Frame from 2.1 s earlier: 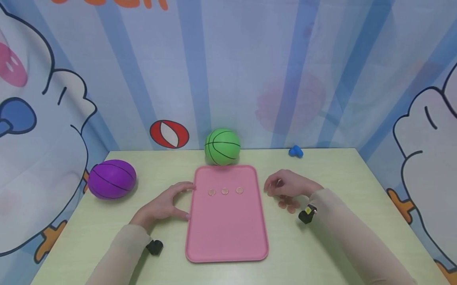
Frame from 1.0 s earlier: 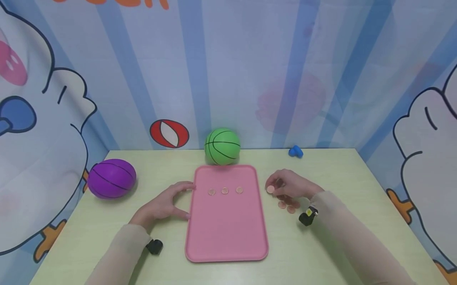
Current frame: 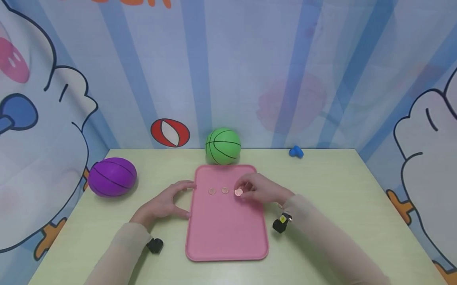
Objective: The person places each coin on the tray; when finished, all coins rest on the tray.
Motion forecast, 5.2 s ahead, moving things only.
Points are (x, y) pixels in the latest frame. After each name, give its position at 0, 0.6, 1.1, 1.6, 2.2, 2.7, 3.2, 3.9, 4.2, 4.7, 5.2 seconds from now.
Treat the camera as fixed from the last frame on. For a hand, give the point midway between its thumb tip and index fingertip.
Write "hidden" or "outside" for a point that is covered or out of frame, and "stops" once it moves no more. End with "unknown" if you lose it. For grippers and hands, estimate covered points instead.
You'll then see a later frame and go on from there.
copper coin: (239, 192) (220, 199) (216, 202) (215, 202) (212, 201) stops
right hand: (236, 189) (220, 197) (217, 199) (216, 197) (213, 197) (213, 198) (215, 196) (251, 181) (264, 181) (282, 188) (285, 191)

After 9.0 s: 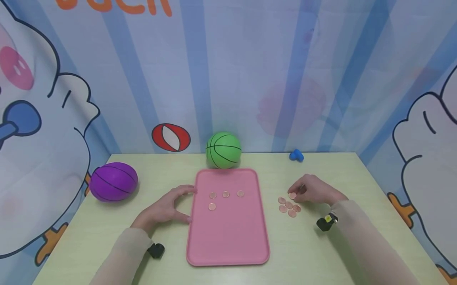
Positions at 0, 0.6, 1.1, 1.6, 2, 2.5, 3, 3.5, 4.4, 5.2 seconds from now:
copper coin: (292, 196) (289, 191) (274, 190) (253, 194) (239, 200) (230, 205) (229, 206) stops
right hand: (286, 192) (283, 188) (268, 188) (249, 192) (236, 196) (229, 201) (228, 200) (226, 200) (235, 194) (272, 188)

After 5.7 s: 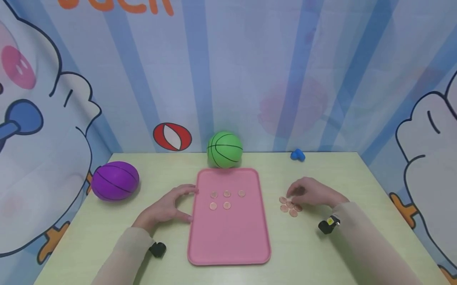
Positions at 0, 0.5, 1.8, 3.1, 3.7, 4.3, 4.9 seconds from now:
right hand: (284, 194) (290, 201) stops

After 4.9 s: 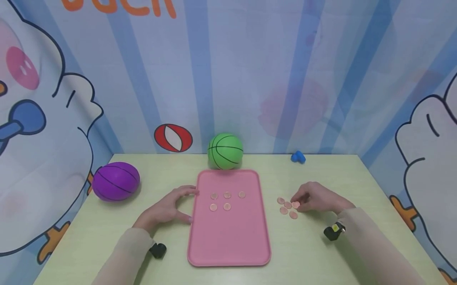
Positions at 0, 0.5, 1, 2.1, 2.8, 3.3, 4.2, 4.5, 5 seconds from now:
copper coin: (296, 204) (297, 203) (287, 198) (245, 204) stops
right hand: (289, 201) (289, 200) (279, 196) (242, 200) (243, 200) (242, 201) (256, 193) (272, 194) (282, 198)

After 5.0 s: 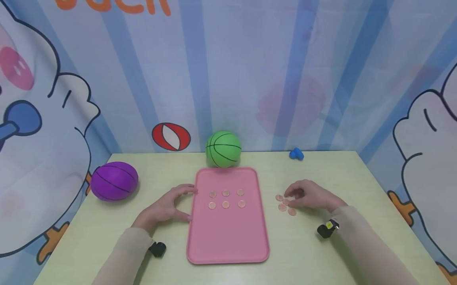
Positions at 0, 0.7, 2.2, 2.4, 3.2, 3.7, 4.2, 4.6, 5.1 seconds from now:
copper coin: (286, 202) (286, 201) (287, 198) (287, 197) (288, 197) (282, 195) (265, 196) (243, 200) (223, 211)
right hand: (281, 196) (279, 197) (282, 194) (282, 194) (281, 194) (276, 194) (260, 193) (241, 197) (223, 208)

